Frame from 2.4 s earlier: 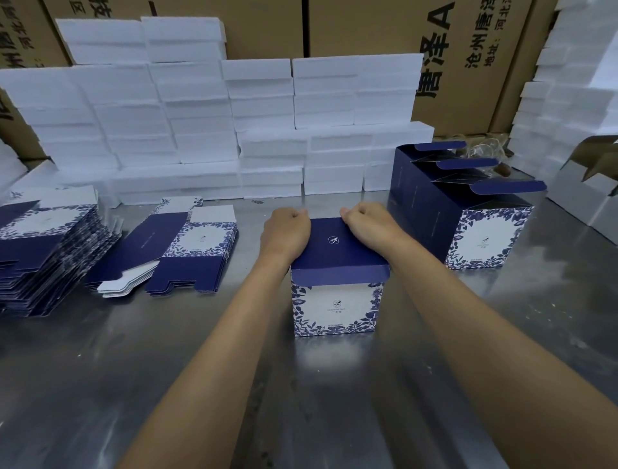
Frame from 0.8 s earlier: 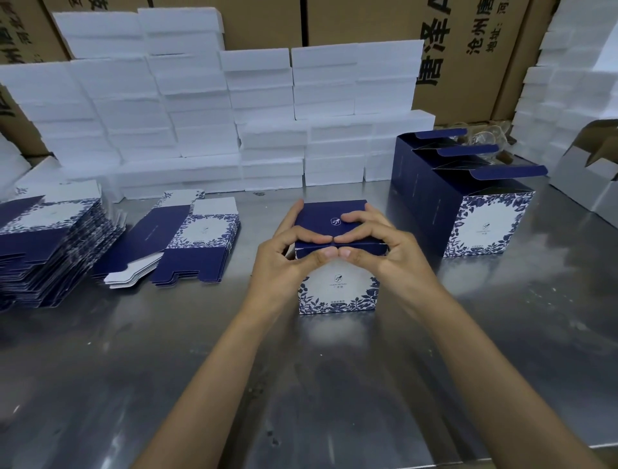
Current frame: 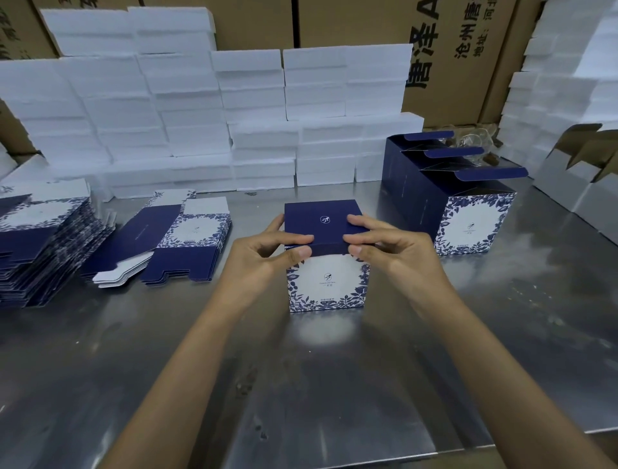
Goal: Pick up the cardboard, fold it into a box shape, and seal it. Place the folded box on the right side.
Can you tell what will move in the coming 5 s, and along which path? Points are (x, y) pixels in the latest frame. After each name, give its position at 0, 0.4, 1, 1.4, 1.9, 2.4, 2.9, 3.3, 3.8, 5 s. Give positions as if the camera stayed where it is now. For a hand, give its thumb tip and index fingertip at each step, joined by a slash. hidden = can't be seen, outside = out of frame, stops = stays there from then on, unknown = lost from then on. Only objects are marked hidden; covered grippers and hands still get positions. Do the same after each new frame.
navy floral cardboard box: (326, 256) (346, 243) (371, 190) (371, 172) stops
navy floral cardboard box: (167, 237) (167, 237) (167, 237) (167, 237) (167, 237) (167, 237) (169, 233) (163, 220) (262, 198) (324, 243)
left hand: (306, 253)/(310, 237) (328, 236)/(336, 216) (359, 179)/(363, 168) (361, 163)/(365, 154) (351, 183)/(355, 152) (246, 224)/(233, 204) (212, 227)/(170, 220) (205, 201)/(165, 188) (281, 219)/(260, 203) (321, 254)/(321, 236)
right hand: (353, 251)/(348, 236) (383, 241)/(371, 219) (373, 210)/(374, 164) (371, 190)/(373, 149) (354, 206)/(359, 164) (275, 247)/(273, 231) (217, 244)/(221, 232) (211, 195)/(190, 207) (301, 206)/(295, 197) (358, 225)/(344, 233)

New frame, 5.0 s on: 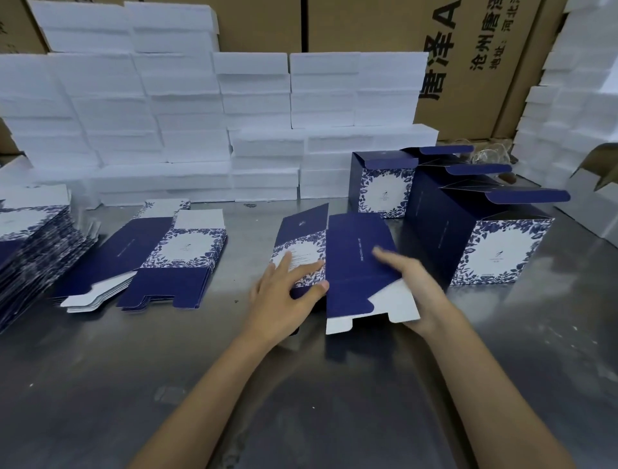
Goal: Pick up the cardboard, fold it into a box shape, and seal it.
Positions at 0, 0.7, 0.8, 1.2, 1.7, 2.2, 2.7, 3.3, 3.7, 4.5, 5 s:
navy floral cardboard box: (330, 266) (319, 266) (321, 267) (320, 280) (322, 253) (330, 249) (316, 253) stops
left hand: (327, 282)/(328, 260) (278, 255)/(269, 235) (271, 246)/(268, 237) (255, 236)/(267, 244) (261, 248)/(269, 249) (299, 271)/(271, 227) (299, 247)/(293, 225) (302, 268)/(299, 233) (297, 270)/(307, 240) (303, 271)/(308, 242) (307, 271)/(311, 242)
right hand: (370, 248)/(354, 257) (372, 250)/(358, 247) (371, 253)/(359, 246) (376, 245)/(360, 246) (377, 251)/(362, 251) (383, 242)/(361, 239) (332, 274)/(348, 230) (331, 275)/(339, 249) (337, 295)/(366, 309) (337, 274)/(368, 291) (344, 256)/(371, 275)

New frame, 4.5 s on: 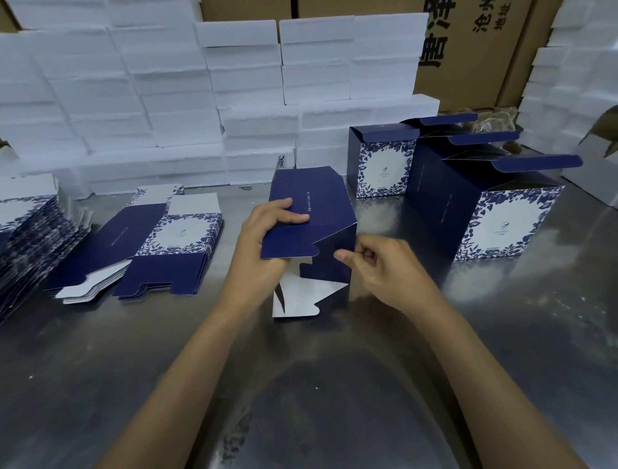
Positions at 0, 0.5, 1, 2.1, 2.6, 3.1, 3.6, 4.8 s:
navy floral cardboard box: (311, 234) (312, 234) (324, 236) (322, 237) (323, 234) (311, 212) (320, 235) (324, 238)
left hand: (302, 252)/(305, 221) (305, 252)/(308, 221) (318, 258)/(319, 217) (308, 230)/(310, 215) (299, 231)/(303, 210) (299, 257)/(287, 235) (330, 290)/(344, 309) (321, 240)/(318, 218)
right hand: (337, 254)/(370, 270) (344, 235)/(372, 254) (333, 230)/(336, 204) (331, 232)/(328, 217) (340, 225)/(337, 208) (354, 217)/(352, 204) (336, 239)/(335, 207) (329, 243)/(328, 221)

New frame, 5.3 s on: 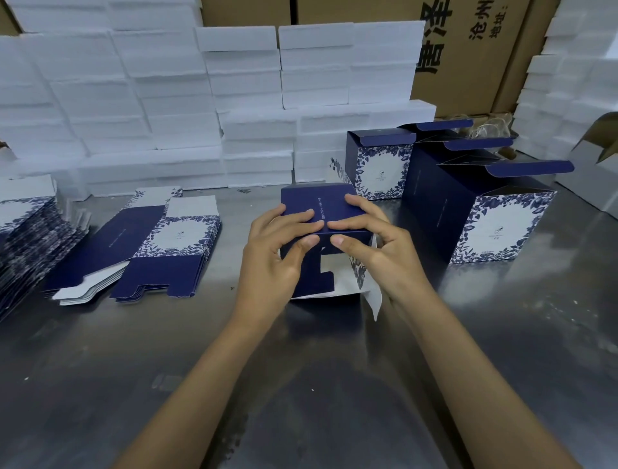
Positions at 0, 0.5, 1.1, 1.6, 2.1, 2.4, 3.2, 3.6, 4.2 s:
navy floral cardboard box: (323, 240) (323, 239) (317, 237) (321, 234) (328, 234) (328, 234) (340, 240) stops
left hand: (313, 234)/(319, 220) (296, 238)/(315, 220) (317, 264)/(309, 246) (314, 274)/(280, 204) (317, 279)/(286, 208) (329, 249)/(285, 201) (283, 216)/(278, 190) (296, 221)/(297, 203) (301, 208)/(285, 223)
right hand: (333, 241)/(332, 225) (337, 239)/(331, 221) (367, 244)/(355, 209) (326, 255)/(342, 227) (337, 242)/(350, 230) (331, 245)/(342, 234) (389, 195)/(375, 193) (352, 223)/(370, 181) (352, 224)/(371, 180)

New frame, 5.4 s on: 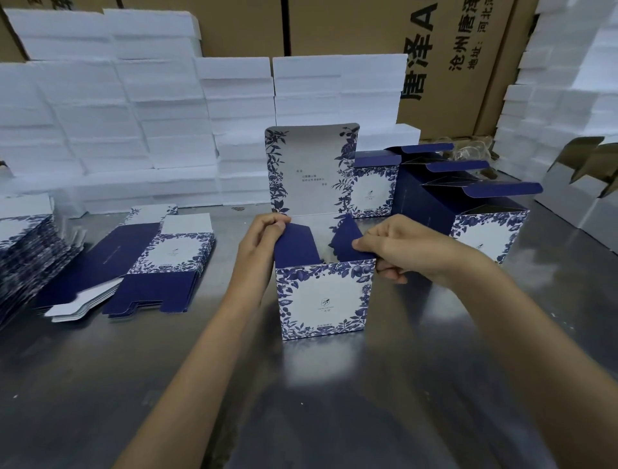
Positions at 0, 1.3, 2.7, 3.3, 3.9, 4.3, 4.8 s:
navy floral cardboard box: (323, 271) (319, 286) (320, 285) (319, 289) (321, 283) (326, 280) (384, 238)
left hand: (281, 223)/(291, 220) (276, 231)/(281, 225) (272, 205)/(273, 210) (316, 265)/(317, 253) (315, 275)/(312, 264) (299, 276)/(309, 251) (363, 234)/(361, 212)
right hand: (352, 243)/(386, 250) (351, 222)/(334, 222) (327, 196)/(325, 204) (319, 276)/(309, 254) (322, 275)/(317, 259) (338, 273)/(326, 255) (390, 266)/(390, 219)

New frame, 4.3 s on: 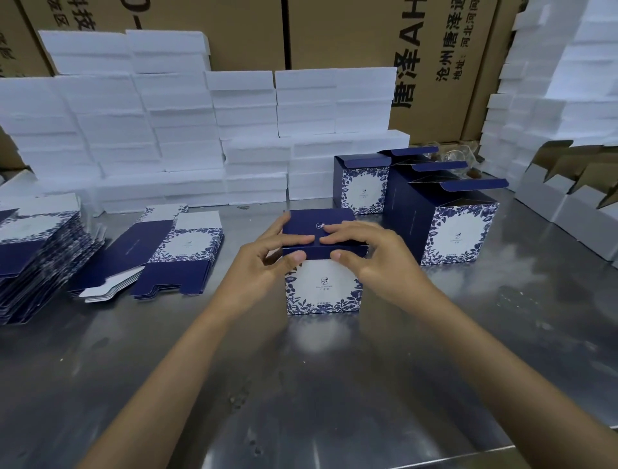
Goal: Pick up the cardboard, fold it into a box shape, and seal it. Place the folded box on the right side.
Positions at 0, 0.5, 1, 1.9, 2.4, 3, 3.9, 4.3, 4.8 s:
navy floral cardboard box: (323, 261) (374, 229) (377, 203) stops
navy floral cardboard box: (161, 250) (161, 250) (161, 250) (161, 250) (161, 250) (159, 249) (268, 215) (282, 228) (292, 253)
left hand: (301, 257)/(309, 236) (355, 225)/(354, 206) (360, 198)/(359, 185) (324, 266)/(326, 233) (192, 254)/(149, 245) (202, 250)/(160, 236) (242, 226)/(215, 204) (218, 217)/(238, 220) (273, 254)/(218, 222)
right hand: (333, 254)/(323, 239) (379, 252)/(378, 211) (382, 213)/(377, 189) (351, 265)/(352, 266) (216, 266)/(221, 253) (204, 244)/(205, 243) (312, 236)/(307, 223) (336, 241)/(330, 223) (358, 226)/(336, 231)

